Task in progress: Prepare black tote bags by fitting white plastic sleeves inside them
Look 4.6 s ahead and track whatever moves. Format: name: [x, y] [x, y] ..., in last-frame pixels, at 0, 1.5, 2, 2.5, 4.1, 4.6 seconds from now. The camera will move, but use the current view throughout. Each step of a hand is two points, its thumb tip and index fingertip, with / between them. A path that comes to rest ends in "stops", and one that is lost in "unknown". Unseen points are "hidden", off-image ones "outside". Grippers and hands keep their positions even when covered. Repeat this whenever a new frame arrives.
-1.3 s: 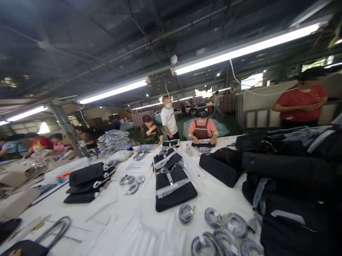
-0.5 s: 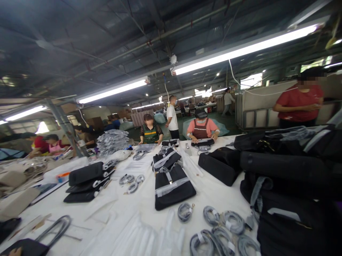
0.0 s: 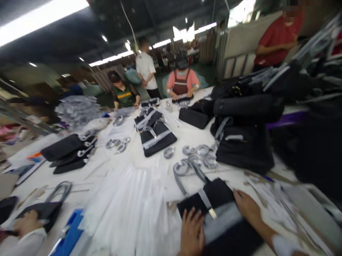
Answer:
black tote bag with plastic band: [222, 222] [227, 228] [220, 198] [162, 126] [156, 136] [156, 136]
black tote bag with gold clasp: [245, 147] [245, 147] [245, 147] [245, 147] [261, 142] [236, 208]
left hand: [201, 230]/[206, 212] [201, 242]/[194, 225] [195, 222]/[184, 195] [139, 134]/[133, 128] unknown

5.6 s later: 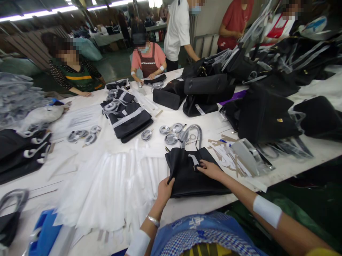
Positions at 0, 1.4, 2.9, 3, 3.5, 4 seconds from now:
black tote bag with gold clasp: [195, 172] [194, 170] [205, 171] [202, 173] [204, 173] [200, 173]
left hand: [174, 178]/[176, 181] [175, 161]/[179, 161] [183, 189]/[176, 180] [182, 188]/[177, 180] [192, 190]/[186, 180] [192, 185]/[186, 182]
right hand: [199, 167]/[199, 162] [182, 156]/[180, 162] [177, 171]/[177, 165] [177, 171]/[177, 165] [175, 169]/[176, 165] [233, 171]/[233, 164]

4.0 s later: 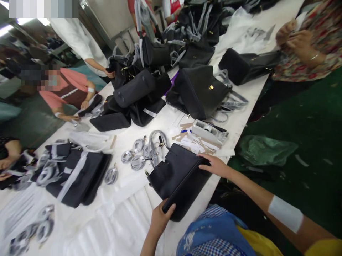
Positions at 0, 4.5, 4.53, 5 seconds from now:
black tote bag with gold clasp: [179, 179] [168, 190] [168, 190] hidden
left hand: [174, 204]/[171, 200] [180, 188]/[173, 182] [180, 188]/[174, 182] unknown
right hand: [198, 164]/[196, 154] outside outside outside

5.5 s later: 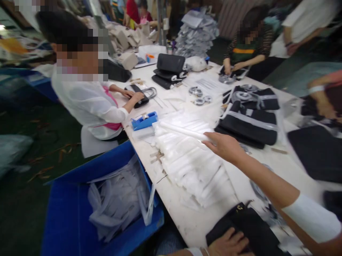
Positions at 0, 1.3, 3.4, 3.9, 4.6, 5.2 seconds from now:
white plastic sleeve insert: [183, 132] outside hidden hidden hidden hidden
thin translucent plastic strip: hidden hidden hidden outside outside [267, 235]
right hand: [205, 143]/[203, 136] outside unknown

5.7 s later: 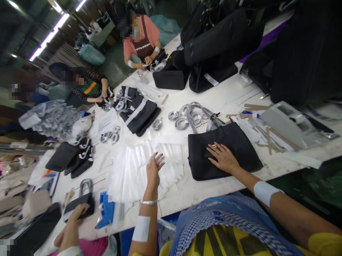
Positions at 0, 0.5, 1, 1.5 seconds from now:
thin translucent plastic strip: [156, 162] [166, 166] [209, 141] [208, 146]
left hand: [154, 155]/[158, 153] [171, 174]/[174, 174] [215, 136]/[217, 138] [221, 142]/[222, 145]
right hand: [210, 158]/[206, 148] [210, 158]/[207, 148] [212, 156]/[209, 149] [252, 138]/[256, 134]

